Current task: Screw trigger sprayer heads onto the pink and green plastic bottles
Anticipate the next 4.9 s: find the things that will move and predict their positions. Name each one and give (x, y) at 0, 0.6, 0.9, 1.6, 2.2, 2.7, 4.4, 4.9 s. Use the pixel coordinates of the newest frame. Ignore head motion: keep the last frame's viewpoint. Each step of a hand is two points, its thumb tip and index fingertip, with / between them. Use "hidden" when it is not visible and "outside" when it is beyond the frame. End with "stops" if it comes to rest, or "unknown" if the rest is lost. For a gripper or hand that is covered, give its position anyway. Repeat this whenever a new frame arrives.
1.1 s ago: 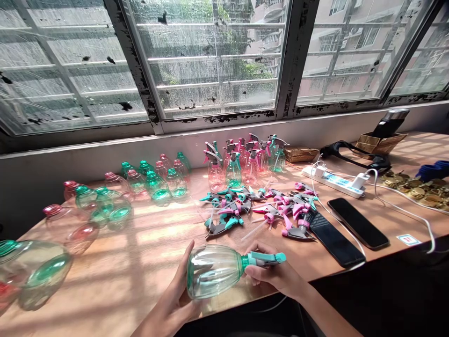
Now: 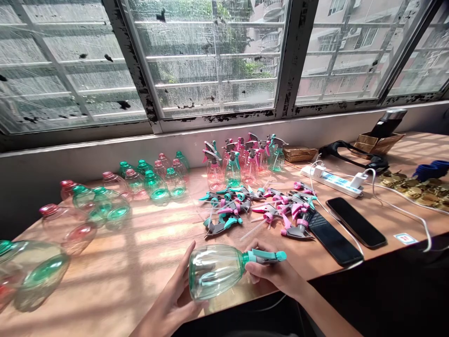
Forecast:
green spray bottle with teal trigger head: (222, 270) (221, 273) (220, 272) (220, 272) (220, 273) (221, 292) (283, 158) (271, 165)
left hand: (201, 294)/(192, 244) (195, 288)/(192, 244) (198, 300)/(194, 247) (200, 297)/(192, 246) (201, 302)/(192, 247) (203, 315)/(180, 266) unknown
right hand: (246, 266)/(252, 263) (247, 268)/(252, 264) (246, 269)/(251, 263) (245, 273)/(253, 267) (246, 271)/(249, 268) (253, 288)/(254, 285) (294, 151)/(298, 160) (270, 152)/(278, 162)

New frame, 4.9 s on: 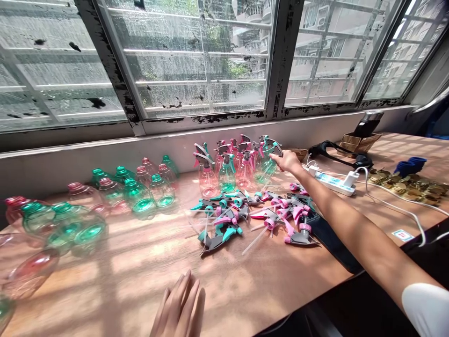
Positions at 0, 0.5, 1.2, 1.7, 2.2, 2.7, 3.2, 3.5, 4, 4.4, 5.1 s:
pink translucent plastic bottle: (145, 180) (145, 180) (145, 180) (152, 179) (158, 179) (158, 209) (188, 261) (192, 273) (198, 278) (187, 272) (172, 266)
right hand: (266, 154)/(274, 164) (257, 158)/(268, 156) (282, 153)/(287, 119) (241, 218)/(235, 199) (237, 249)/(229, 224) (238, 241)/(229, 222) (233, 242)/(228, 228) (228, 247)/(223, 221) (233, 241)/(228, 222) (230, 244)/(225, 226) (227, 237)/(221, 214)

